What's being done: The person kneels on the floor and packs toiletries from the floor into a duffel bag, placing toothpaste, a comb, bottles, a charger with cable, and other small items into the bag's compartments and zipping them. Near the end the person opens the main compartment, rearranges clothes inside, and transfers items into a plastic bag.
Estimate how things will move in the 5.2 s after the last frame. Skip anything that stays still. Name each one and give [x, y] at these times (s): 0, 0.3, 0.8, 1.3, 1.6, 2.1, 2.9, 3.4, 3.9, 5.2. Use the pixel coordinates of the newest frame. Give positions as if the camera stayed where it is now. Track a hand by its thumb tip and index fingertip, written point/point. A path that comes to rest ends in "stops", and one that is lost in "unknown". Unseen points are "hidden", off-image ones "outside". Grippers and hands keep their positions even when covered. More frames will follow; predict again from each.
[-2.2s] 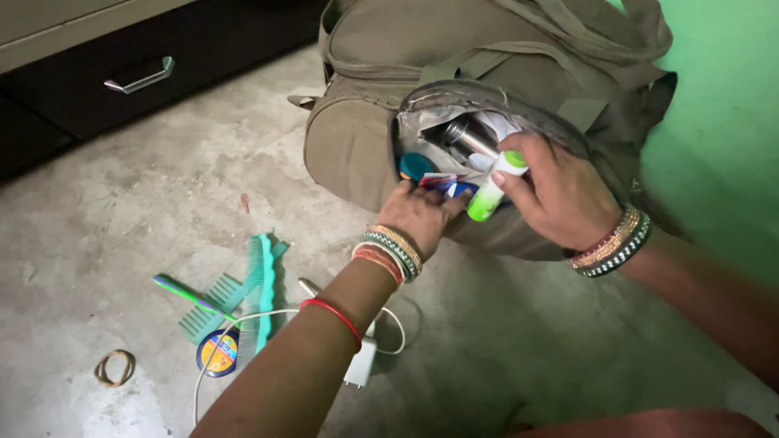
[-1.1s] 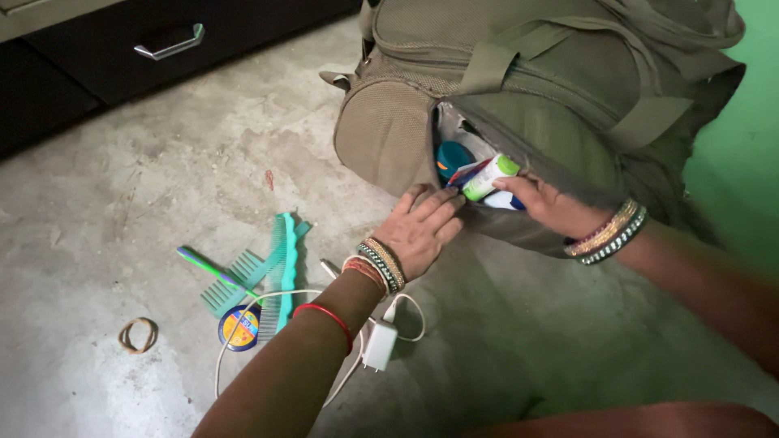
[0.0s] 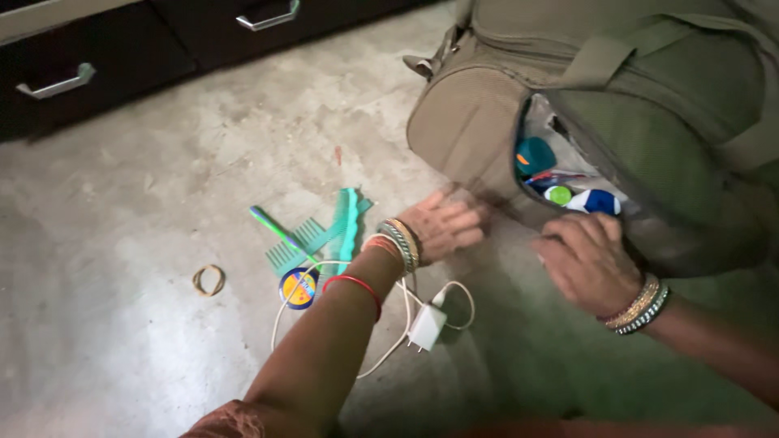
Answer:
teal comb with wavy spine: [344, 234] [344, 234] [355, 214] [517, 236] [558, 257] [705, 198] [698, 120] [663, 86] [623, 103] [536, 120]
olive duffel bag: [596, 122] [596, 122] [596, 122] [596, 122] [596, 122] [608, 105] [620, 100] [610, 105] [611, 109] [599, 94]
left hand: [456, 237]/[475, 230] [345, 240]/[338, 240] [345, 231]/[335, 219] [470, 255]/[457, 238] [519, 232]/[523, 219] [611, 28]/[595, 54] [631, 12]/[576, 58] outside/[619, 44] outside/[616, 42] [405, 187]/[399, 167]
right hand: [544, 259]/[531, 242] [515, 268]/[497, 254] [510, 249]/[503, 243] [516, 237]/[522, 185] [557, 241]/[577, 174] [714, 210]/outside [659, 141]/[726, 96] [668, 101]/[776, 28] [628, 116]/[708, 67] [445, 237]/[424, 207]

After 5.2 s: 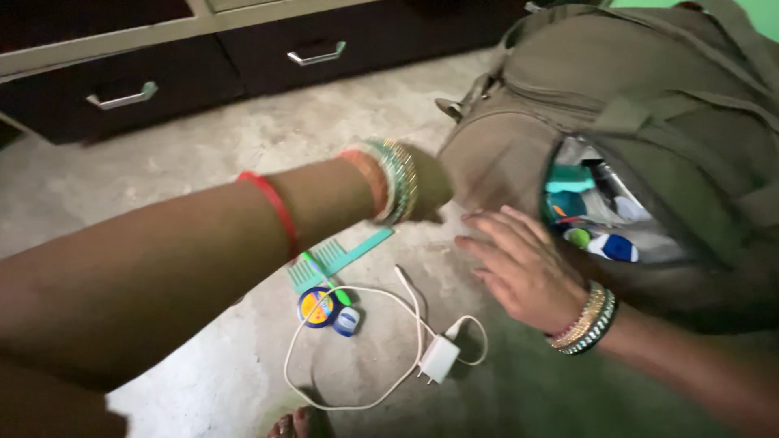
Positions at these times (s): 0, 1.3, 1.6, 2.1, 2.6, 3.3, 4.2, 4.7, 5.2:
green toothbrush: [326, 280] [327, 239] [361, 206] [595, 266] [667, 224] [589, 227] [597, 224] stops
round blue and yellow tin: [318, 307] [318, 307] [318, 307] [318, 307] [318, 307] [318, 307] [365, 262] [392, 236] [541, 259]
left hand: [441, 223]/[437, 203] [340, 310]/[332, 267] [344, 308]/[331, 266] [395, 260]/[409, 224] [521, 260]/[544, 222] [526, 274]/[554, 228] [341, 274]/[319, 262] [414, 239]/[389, 220] [526, 224]/[530, 244]
right hand: [478, 273]/[461, 242] [352, 274]/[349, 267] [379, 241]/[376, 230] [618, 283]/[619, 261] [670, 226]/[686, 208] [583, 242]/[590, 179] [533, 267]/[519, 226] [515, 273]/[496, 243] [533, 260]/[532, 218]

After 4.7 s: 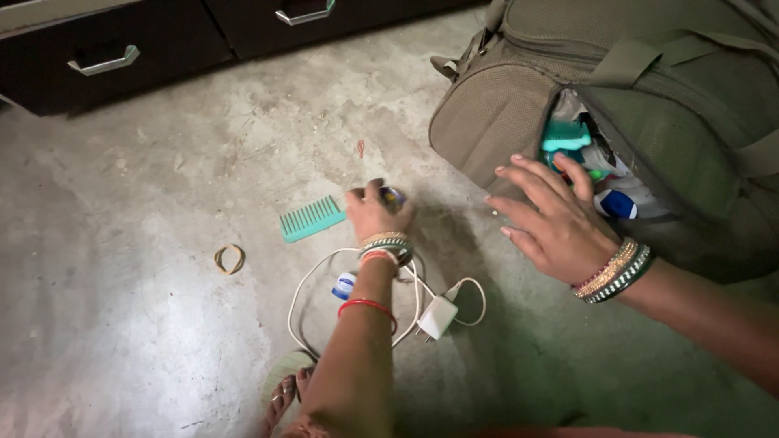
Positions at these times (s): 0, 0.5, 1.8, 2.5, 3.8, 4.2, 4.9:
round blue and yellow tin: [389, 198] [541, 214] [655, 204] hidden hidden hidden hidden
teal wide-tooth comb with handle: [329, 215] [329, 215] [329, 215] [329, 215] [402, 157] [565, 261] outside
olive duffel bag: [615, 122] [615, 122] [635, 123] [623, 123] [633, 113] stops
left hand: [408, 203]/[382, 185] [521, 184]/[523, 205] [558, 251]/[600, 200] [456, 246]/[457, 237] [396, 176]/[393, 151] [521, 199]/[531, 198] [644, 89]/[662, 100]
right hand: [510, 233]/[493, 203] [528, 219]/[527, 178] [664, 208]/[636, 198] [624, 220]/[605, 211] [626, 232]/[610, 216] [606, 282]/[578, 243] [763, 222]/outside

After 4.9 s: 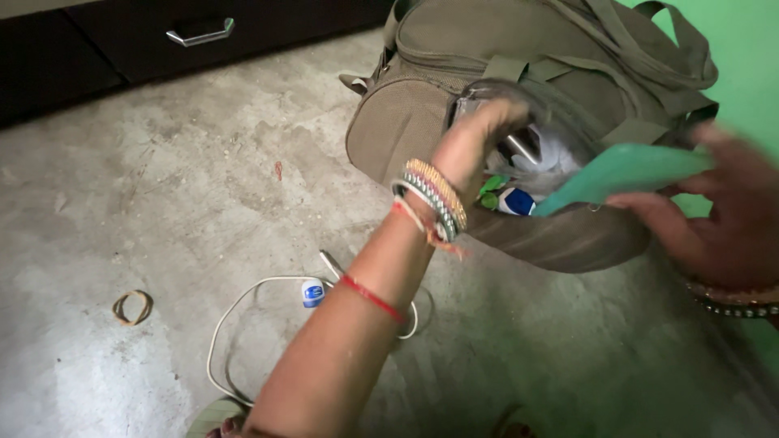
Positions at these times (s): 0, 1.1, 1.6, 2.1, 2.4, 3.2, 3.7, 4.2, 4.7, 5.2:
teal wide-tooth comb with handle: [621, 174] hidden hidden [547, 194] [547, 194] [547, 194] [547, 194] [547, 194] [547, 194] hidden
small blue and white jar: [313, 293] hidden hidden [362, 294] [520, 264] [561, 226] [582, 193] [566, 180] hidden hidden
olive duffel bag: [523, 119] [527, 121] [531, 127] [531, 127] [531, 127] [536, 126] [538, 125] [543, 124] [545, 121] [538, 132]
left hand: [520, 98]/[541, 106] [516, 66]/[526, 58] [363, 252]/[351, 242] [374, 287]/[370, 276] [509, 262]/[503, 259] [538, 148]/[515, 174] [582, 116]/[494, 98] [579, 115]/[502, 73] [570, 125]/[504, 82] [477, 211]/[449, 130]
right hand: [623, 208]/[656, 142] [541, 189]/[532, 169] [501, 241]/[479, 207] [545, 229]/[547, 207] [523, 281]/[518, 231] [541, 247]/[537, 219] [568, 209]/[560, 188] [543, 195]/[550, 181] [546, 211]/[550, 184] [576, 233]/[576, 212]

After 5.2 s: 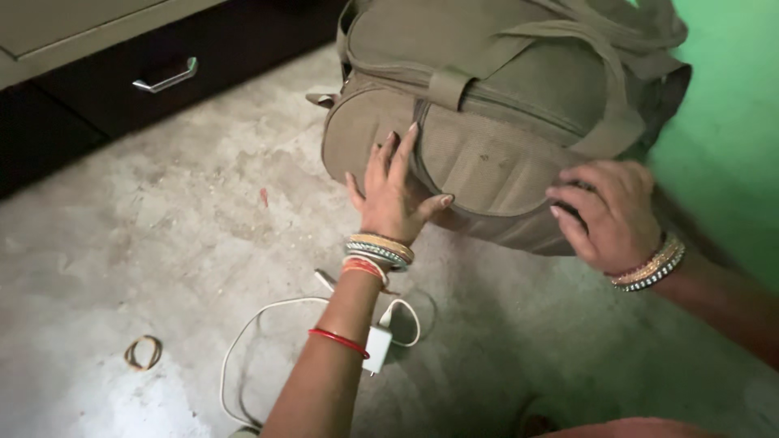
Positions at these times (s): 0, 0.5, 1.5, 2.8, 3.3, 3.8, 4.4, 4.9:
white charger with cable: [376, 348] [376, 348] hidden [404, 249] [366, 92] [390, 116] [420, 66] [453, 93]
olive duffel bag: [499, 116] [500, 96] [496, 81] [498, 75] stops
left hand: [452, 206]/[409, 129] [449, 197]/[406, 125] [505, 196]/[502, 115] [407, 273]/[395, 228] [373, 121]/[346, 46] [403, 129]/[401, 67] [439, 64]/outside [439, 77]/[413, 34]
right hand: [555, 212]/[550, 191] [558, 204]/[543, 185] [598, 178]/[591, 168] [436, 215]/[416, 178] [497, 97]/[484, 70] [537, 51]/[509, 5] [432, 191]/[417, 174] [529, 27]/[507, 18]

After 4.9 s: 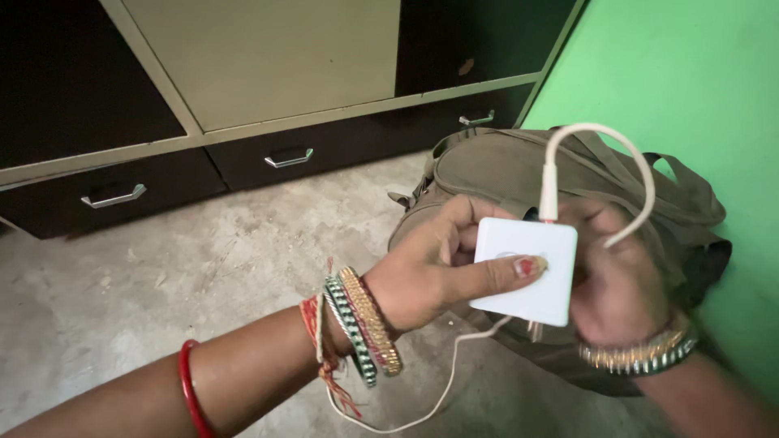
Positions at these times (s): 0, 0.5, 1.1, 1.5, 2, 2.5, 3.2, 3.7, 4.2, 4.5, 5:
white charger with cable: [523, 270] [493, 275] [488, 283] [515, 316] [498, 206] [483, 239] [522, 248] [466, 228] [499, 279] [515, 251] [465, 235]
left hand: [518, 270]/[502, 225] [439, 259]/[458, 225] [507, 269]/[473, 257] [530, 277]/[487, 288] [495, 197]/[464, 187] [509, 246]/[450, 221] [508, 222]/[503, 222] [494, 240]/[440, 202] [512, 260]/[481, 264] [508, 224]/[502, 229] [492, 252]/[439, 208]
right hand: [587, 227]/[571, 215] [510, 308]/[501, 245] [534, 319]/[522, 254] [586, 271]/[573, 263] [464, 311]/[455, 322] [534, 292]/[547, 273] [520, 285]/[507, 274] [464, 347]/[465, 339] [572, 250]/[568, 239] [516, 296]/[497, 293] [481, 357]/[486, 362]

